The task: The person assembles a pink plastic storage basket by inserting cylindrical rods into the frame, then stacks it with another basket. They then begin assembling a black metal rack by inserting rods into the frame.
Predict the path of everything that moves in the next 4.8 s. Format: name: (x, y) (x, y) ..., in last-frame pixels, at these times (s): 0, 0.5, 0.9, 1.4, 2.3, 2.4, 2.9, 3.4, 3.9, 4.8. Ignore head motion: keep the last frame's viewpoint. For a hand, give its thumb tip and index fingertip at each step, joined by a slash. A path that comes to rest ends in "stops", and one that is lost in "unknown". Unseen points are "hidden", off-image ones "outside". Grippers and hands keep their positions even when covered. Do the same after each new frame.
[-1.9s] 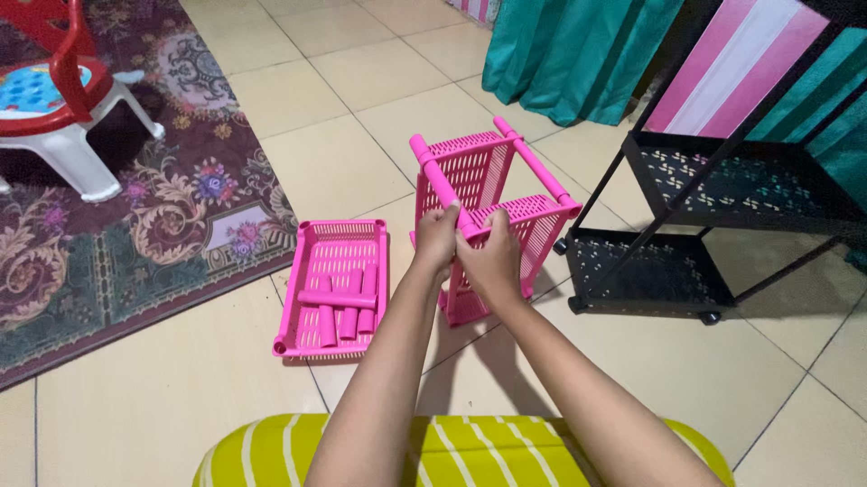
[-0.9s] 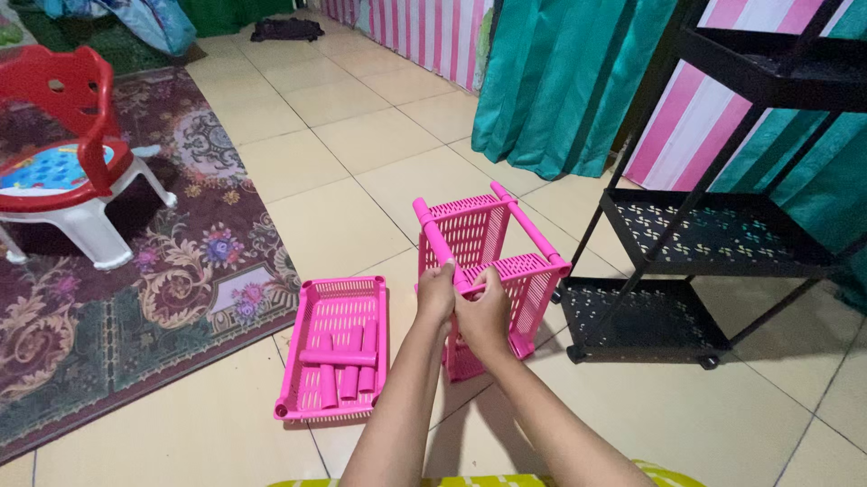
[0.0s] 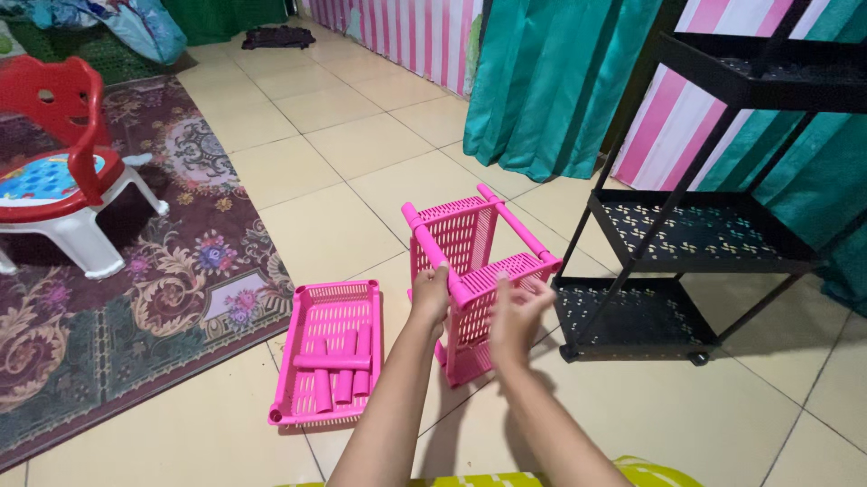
pink plastic basket tray with brown stain: (496, 319) (502, 298) (548, 274) (504, 257) (494, 264) (493, 264) (494, 266) (494, 268) (485, 268) (484, 273)
pink plastic basket tray with short feet: (452, 243) (438, 240) (450, 274) (479, 352) (475, 352) (474, 352) (483, 352) (490, 355) (482, 356) (481, 363)
pink plastic rod: (432, 252) (418, 265) (473, 334) hidden hidden hidden hidden hidden hidden hidden
pink plastic rod: (520, 229) (500, 208) (457, 230) hidden hidden hidden hidden (535, 358) (533, 353) (538, 366)
pink plastic rod: hidden (458, 334) hidden hidden hidden hidden hidden hidden hidden (428, 289)
left hand: (443, 267)/(447, 278) (434, 277)/(424, 280) (438, 315)/(411, 316) (458, 300)/(447, 284) (453, 327)/(446, 315) (450, 321)/(446, 317) (455, 306)/(442, 321) (453, 309)/(441, 320) (443, 310)/(436, 321) (436, 315)/(442, 322)
right hand: (503, 278)/(523, 285) (502, 256)/(504, 249) (495, 265)/(496, 259) (483, 313)/(473, 297) (491, 332)/(473, 318) (491, 333)/(476, 317) (512, 343)/(497, 318) (535, 339)/(548, 326) (549, 315)/(538, 320) (565, 309)/(544, 326)

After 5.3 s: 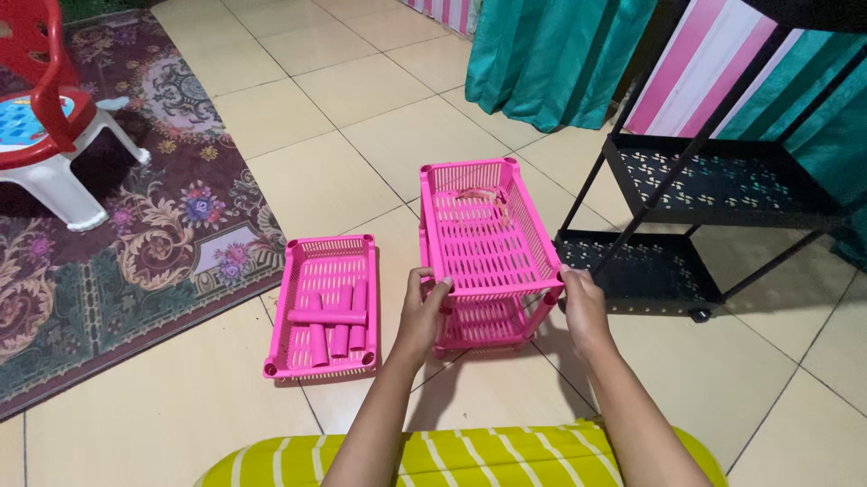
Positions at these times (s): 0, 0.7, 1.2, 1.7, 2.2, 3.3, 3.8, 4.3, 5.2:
pink plastic basket tray with brown stain: (485, 230) (486, 170) (447, 183) (358, 186) (330, 266) (326, 295) stops
pink plastic basket tray with short feet: (480, 322) (452, 286) (465, 299) (456, 284) (475, 268) (467, 272) (467, 273) (429, 241) (474, 245)
pink plastic rod: hidden hidden (458, 326) (462, 328) (482, 313) (447, 316) (455, 323) (459, 319) (453, 342)
pink plastic rod: (539, 315) (531, 281) (529, 285) (535, 282) (561, 284) (540, 300) (545, 303) (516, 284) (502, 331)
pink plastic rod: (424, 243) (380, 218) (377, 223) (401, 213) (421, 204) (418, 200) (413, 207) (406, 153) (565, 204)
pink plastic rod: hidden hidden hidden (447, 193) (488, 186) (491, 192) (485, 194) (471, 148) (503, 198)
left hand: (446, 279)/(441, 275) (469, 287)/(452, 265) (429, 271)/(422, 263) (302, 278)/(317, 263) (256, 332)/(286, 326) (421, 325)/(420, 303) (433, 337)/(431, 317) (427, 302)/(406, 292) (439, 318)/(432, 312)
right hand: (566, 270)/(551, 277) (556, 261)/(573, 240) (509, 287)/(519, 261) (457, 341)/(462, 308) (480, 313)/(487, 295) (461, 340)/(457, 299) (454, 332)/(454, 307) (460, 328)/(466, 313) (453, 348)/(448, 330)

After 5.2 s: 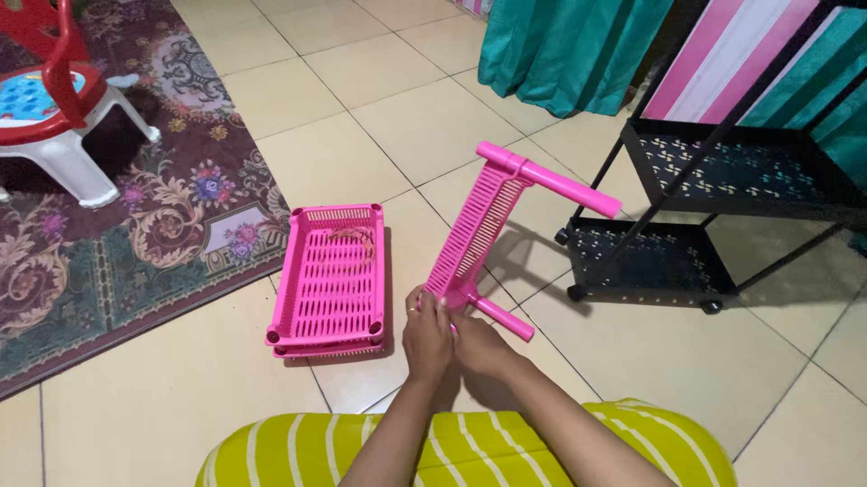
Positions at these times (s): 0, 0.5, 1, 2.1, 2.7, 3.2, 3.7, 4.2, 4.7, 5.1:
pink plastic basket tray with short feet: (477, 230) (461, 233) (467, 246) (463, 252) (458, 251) (450, 252) (461, 245) (453, 251) (440, 253) (461, 262)
pink plastic rod: (454, 329) (446, 321) (477, 341) (451, 324) (456, 320) (473, 312) (351, 258) (346, 297) (350, 304) (350, 304)
pink plastic rod: (504, 318) (476, 335) (445, 354) (453, 369) (450, 371) (456, 377) (462, 379) (460, 375) (457, 370) (470, 380)
pink plastic rod: (572, 189) (563, 194) (561, 225) (559, 225) (551, 221) (539, 217) (537, 219) (532, 216) (522, 211) (557, 209)
pink plastic rod: (508, 183) (528, 214) (508, 249) (515, 261) (512, 263) (509, 268) (507, 271) (500, 267) (495, 261) (547, 266)
left hand: (441, 304)/(433, 298) (413, 293)/(400, 282) (431, 310)/(408, 265) (427, 325)/(411, 281) (427, 321)/(407, 288) (427, 318)/(404, 296) (424, 316)/(411, 291) (436, 322)/(404, 301) (425, 309)/(398, 292) (421, 314)/(386, 288)
right hand: (454, 334)/(449, 316) (438, 328)/(437, 308) (450, 312)/(440, 317) (440, 317)/(438, 315) (440, 315)/(457, 331) (462, 315)/(454, 314) (364, 301)/(334, 288) (345, 327)/(331, 318) (505, 280)/(504, 268) (541, 270)/(535, 265)

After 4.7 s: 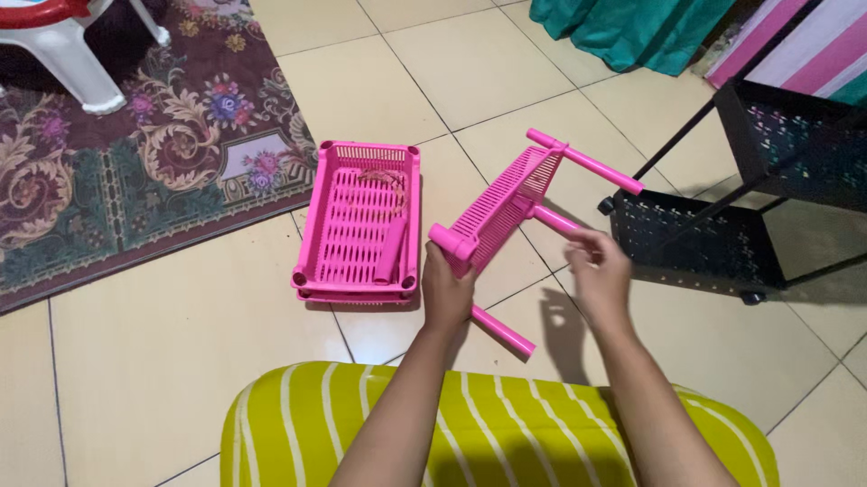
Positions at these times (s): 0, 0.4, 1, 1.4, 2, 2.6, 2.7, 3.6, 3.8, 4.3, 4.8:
pink plastic basket tray with short feet: (499, 207) (515, 219) (532, 224) (572, 132) (527, 188) (530, 201) (530, 204) (526, 196) (533, 202) (525, 197) (525, 203)
pink plastic rod: (503, 331) (509, 342) (486, 336) (525, 201) (570, 205) (581, 222) (581, 224) (586, 202) (585, 222) (571, 216) hidden
pink plastic rod: (603, 170) (636, 173) (660, 219) (641, 197) (515, 278) (516, 304) (516, 308) (506, 286) (527, 314) (511, 279) (582, 239)
pink plastic rod: (559, 223) (612, 235) (626, 260) (688, 197) (627, 221) (630, 248) (632, 254) (636, 222) (641, 246) (632, 231) (631, 242)
left hand: (475, 265)/(447, 243) (465, 268)/(430, 237) (460, 264)/(440, 235) (469, 264)/(446, 246) (467, 232)/(456, 214) (481, 243)/(467, 227) (483, 245)/(469, 233) stops
right hand: (570, 245)/(569, 232) (608, 239)/(599, 232) (699, 229)/(671, 227) (638, 227)/(636, 196) (526, 310)/(511, 274) (511, 269)/(489, 281) (510, 268)/(491, 288) (502, 262)/(499, 294) (502, 270)/(491, 293) (494, 272)/(498, 289) (573, 220)/(567, 213)

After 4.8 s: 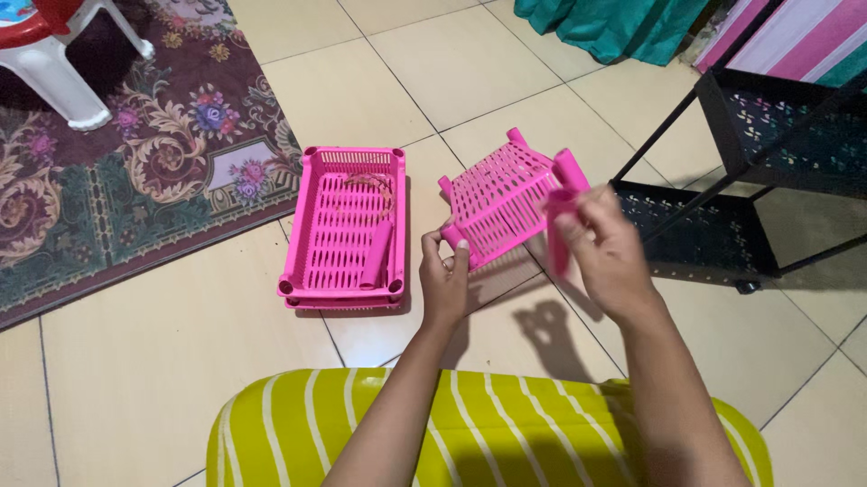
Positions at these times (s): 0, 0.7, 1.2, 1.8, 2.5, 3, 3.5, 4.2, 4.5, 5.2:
pink plastic rod: hidden hidden hidden (587, 159) (591, 154) (596, 158) (580, 141) (574, 136) (567, 135) (579, 132)
pink plastic rod: (558, 233) (349, 246) stops
pink plastic rod: (611, 234) (612, 248) (593, 260) (536, 267) (547, 291) (540, 290) (542, 287) (430, 208) (415, 222) (386, 248)
left hand: (464, 239)/(454, 232) (465, 244)/(457, 233) (453, 244)/(446, 235) (472, 246)/(438, 221) (466, 247)/(457, 252) (461, 245)/(456, 250) (455, 245)/(451, 250) (462, 251)/(450, 246) (459, 251)/(458, 248) (463, 248)/(459, 253)
right hand: (548, 215)/(543, 207) (405, 255)/(380, 230) (602, 217)/(582, 229) (521, 265)/(521, 274) (493, 281)/(499, 280) (500, 283)/(498, 275) (495, 277)/(507, 274) (449, 239)/(425, 217) (372, 269)/(349, 250) (498, 216)/(495, 207)

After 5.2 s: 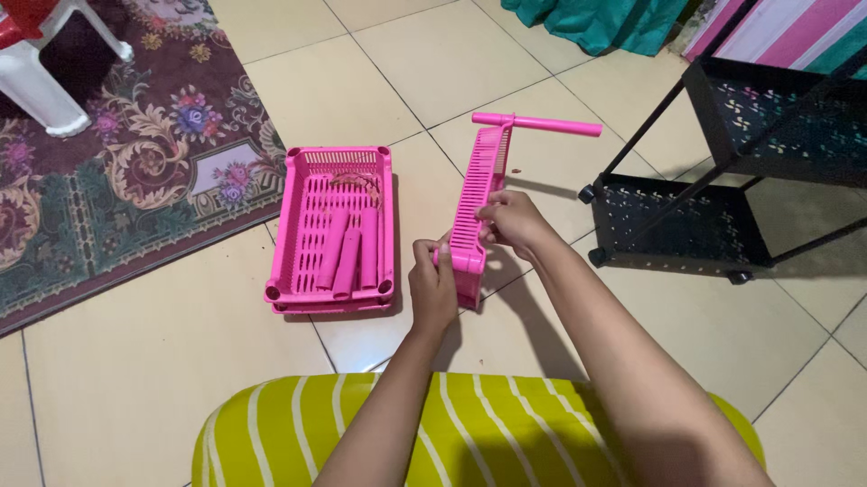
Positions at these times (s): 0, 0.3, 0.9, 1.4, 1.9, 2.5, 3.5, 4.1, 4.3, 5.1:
pink plastic basket tray with short feet: (480, 200) (484, 155) (474, 183) (483, 175) (501, 200) (499, 203) (494, 206) (490, 203) (488, 203) (479, 204)
pink plastic rod: (558, 126) (602, 91) (561, 234) (526, 244) (498, 276) (485, 307) hidden (495, 284) (538, 309) (364, 263)
left hand: (445, 247)/(443, 253) (463, 255)/(436, 228) (480, 249)/(462, 205) (474, 258)/(460, 218) (474, 274)/(460, 245) (484, 274)/(443, 228) (473, 267)/(436, 235) (472, 267)/(435, 235) (473, 266)/(437, 234) (470, 262)/(425, 234)
right hand: (481, 213)/(478, 204) (481, 223)/(487, 203) (449, 297)/(450, 271) (531, 221)/(531, 198) (478, 272)/(483, 287) (482, 300)/(483, 316) (474, 298)/(482, 314) (476, 293)/(500, 303) (507, 255)/(506, 269) (375, 311)/(342, 273)

